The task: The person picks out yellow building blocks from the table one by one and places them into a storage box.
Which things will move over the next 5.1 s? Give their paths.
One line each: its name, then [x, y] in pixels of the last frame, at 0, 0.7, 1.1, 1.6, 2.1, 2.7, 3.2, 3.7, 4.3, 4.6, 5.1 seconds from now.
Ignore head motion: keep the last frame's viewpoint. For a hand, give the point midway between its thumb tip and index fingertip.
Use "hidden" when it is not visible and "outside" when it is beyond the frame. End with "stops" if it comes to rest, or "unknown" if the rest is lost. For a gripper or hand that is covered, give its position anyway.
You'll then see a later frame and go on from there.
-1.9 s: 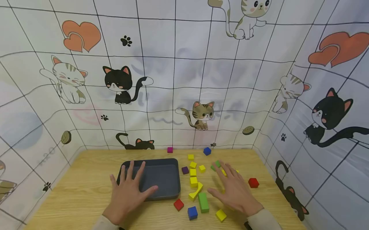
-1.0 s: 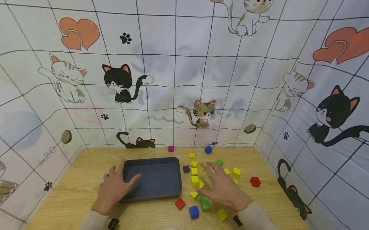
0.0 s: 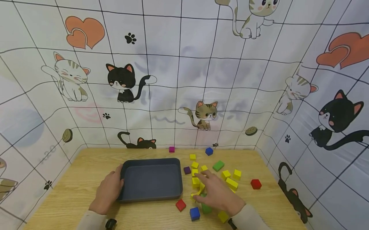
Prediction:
yellow arch block: [198, 191] [197, 193] [197, 194] [198, 193] [194, 187] [172, 182] [160, 184] [136, 189] [134, 187] stops
right hand: [195, 187] [195, 192] [194, 192] [196, 191] [195, 188] [175, 184] [162, 186] [140, 191] [135, 189] [140, 184] [155, 176]

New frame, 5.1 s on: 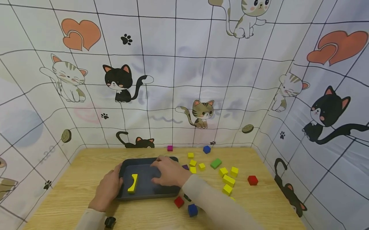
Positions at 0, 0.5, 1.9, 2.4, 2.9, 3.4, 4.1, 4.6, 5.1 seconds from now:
yellow cube: [193, 180] [193, 180] [193, 178] [193, 178] [193, 178] [191, 175] [179, 170] [166, 171] [154, 177]
right hand: [153, 174] [173, 163] [193, 180] [192, 180] [192, 180] [190, 176] [179, 171] [166, 172] [154, 179]

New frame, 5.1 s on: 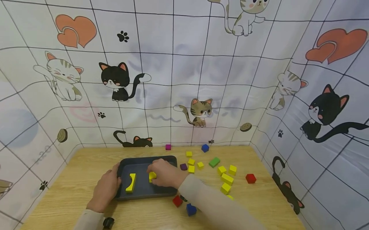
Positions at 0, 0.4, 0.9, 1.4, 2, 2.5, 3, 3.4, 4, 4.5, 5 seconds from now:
yellow cube: [152, 176] [143, 184] [135, 187] stops
right hand: [152, 178] [143, 186] [135, 188] [134, 189] [140, 186] [149, 181] [163, 167] [173, 159] [184, 153] [187, 157] [188, 158]

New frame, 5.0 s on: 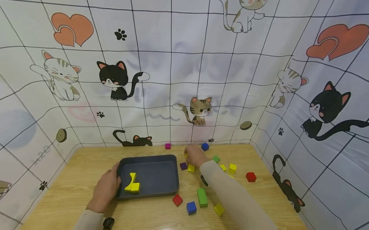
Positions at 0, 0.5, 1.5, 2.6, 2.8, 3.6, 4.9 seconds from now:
yellow cube: [187, 154] [186, 154] [180, 152] [163, 160] [160, 163] [147, 175] [141, 180]
right hand: [188, 157] [187, 156] [180, 153] [163, 162] [160, 164] [147, 178] [146, 181]

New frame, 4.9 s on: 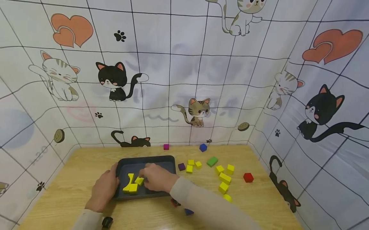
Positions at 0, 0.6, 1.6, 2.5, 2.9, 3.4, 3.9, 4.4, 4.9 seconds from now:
yellow cube: [198, 164] [198, 164] [198, 164] [198, 164] [196, 164] [193, 163] [177, 167] [163, 175] [148, 185]
right hand: [145, 182] [167, 169] [197, 164] [199, 166] [197, 165] [192, 164] [177, 169] [163, 177] [148, 187]

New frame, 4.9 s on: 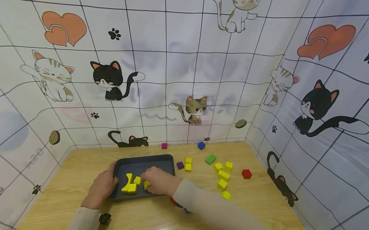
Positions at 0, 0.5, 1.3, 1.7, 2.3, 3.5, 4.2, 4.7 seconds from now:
yellow cube: [189, 160] [189, 160] [189, 160] [189, 160] hidden [188, 159] [186, 155] [180, 156]
right hand: [147, 187] [141, 190] [148, 183] [158, 173] [177, 159] [187, 162] [185, 159] [178, 159]

